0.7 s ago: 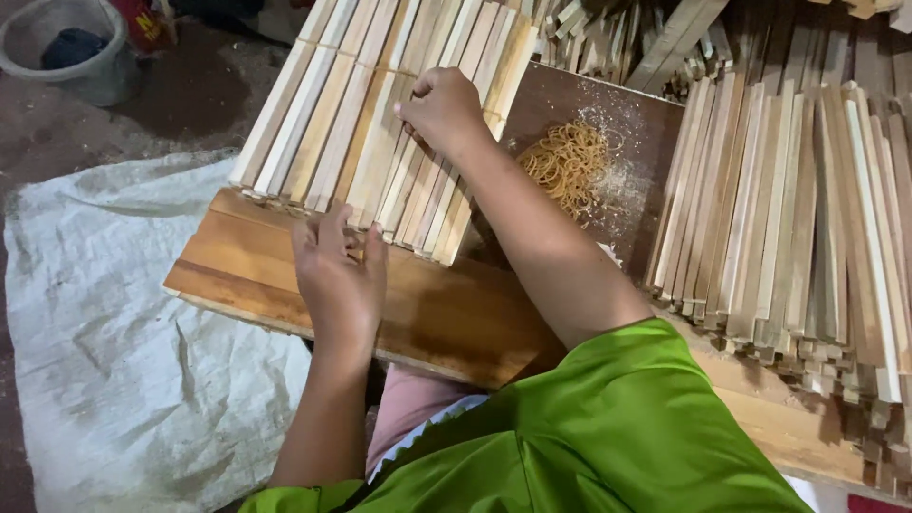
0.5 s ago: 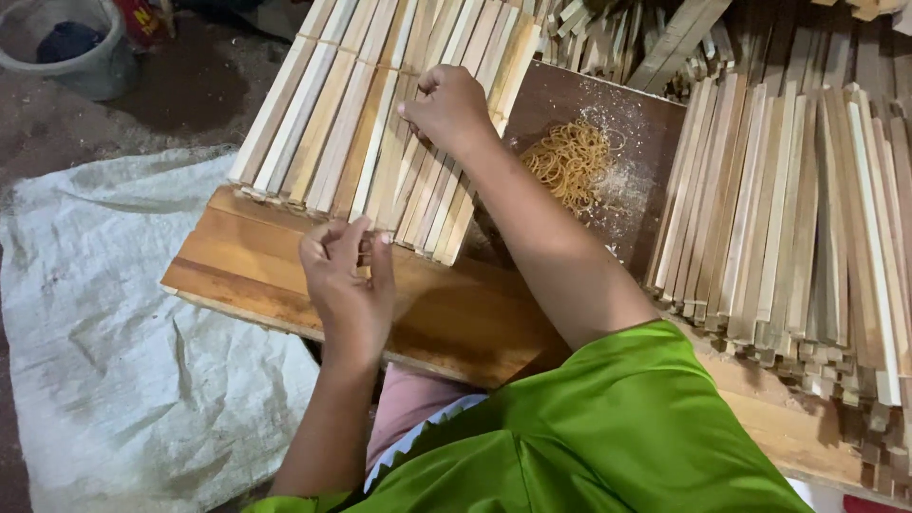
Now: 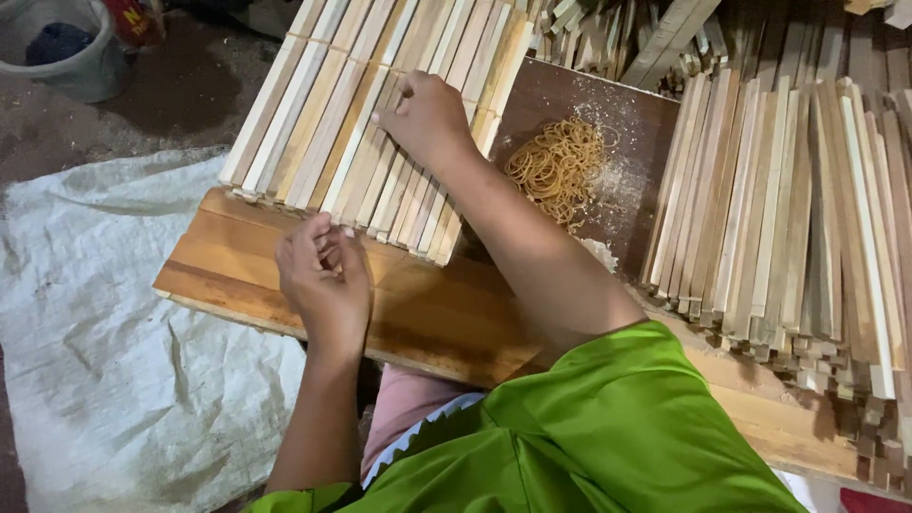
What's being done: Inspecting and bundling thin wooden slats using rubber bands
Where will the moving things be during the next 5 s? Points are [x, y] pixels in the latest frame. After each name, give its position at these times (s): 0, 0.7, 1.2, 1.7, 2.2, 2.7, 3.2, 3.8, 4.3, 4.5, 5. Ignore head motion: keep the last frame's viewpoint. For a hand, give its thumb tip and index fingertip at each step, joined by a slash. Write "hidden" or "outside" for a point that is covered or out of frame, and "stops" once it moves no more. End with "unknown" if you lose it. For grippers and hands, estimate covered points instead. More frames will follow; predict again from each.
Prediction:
small bunch of tan wooden slats: hidden hidden [719, 190] [663, 177] [679, 197] [693, 184] [688, 198] [631, 195] [584, 157] [549, 143] [598, 160]
pale white wooden slat: [866, 237] [866, 237] [866, 237] [866, 237] outside [902, 249] stops
left hand: [341, 234]/[326, 216] [491, 237]/[472, 214] [685, 273]/[681, 260] [672, 240]/[672, 236] [685, 242]/[685, 230] [693, 232]/[699, 222] [690, 224]/[694, 212] [645, 181]/[652, 190] [587, 133]/[604, 158] [550, 121]/[569, 151] [618, 190]/[586, 180]
right hand: [378, 116]/[393, 99] [682, 257]/[717, 231] [698, 286]/[709, 290] [672, 315]/[681, 317] [878, 347]/[870, 343] [700, 330]/[703, 318] [641, 320]/[659, 293] [596, 337]/[631, 289] [607, 307]/[618, 261] [629, 236]/[605, 243] [625, 194]/[617, 197]

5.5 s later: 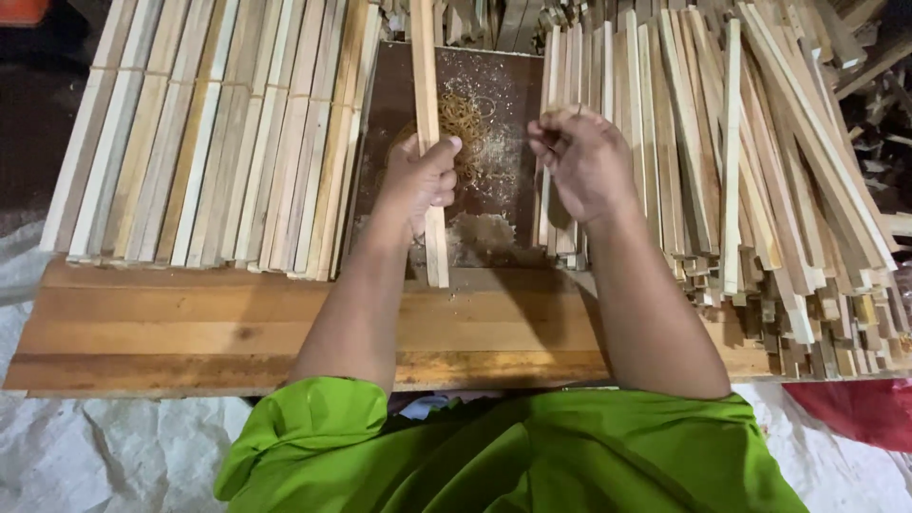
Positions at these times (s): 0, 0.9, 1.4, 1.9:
small bunch of tan wooden slats: [428, 128] [503, 138] [539, 141] [478, 132]
thin yellow rubber band: [560, 115] [548, 77] outside [502, 31]
left hand: [460, 141]/[452, 144] [513, 169]/[516, 186] [526, 177]/[535, 208] [479, 144]/[497, 174]
right hand: [559, 117]/[555, 119] [547, 79]/[537, 67] outside [515, 22]/[565, 62]

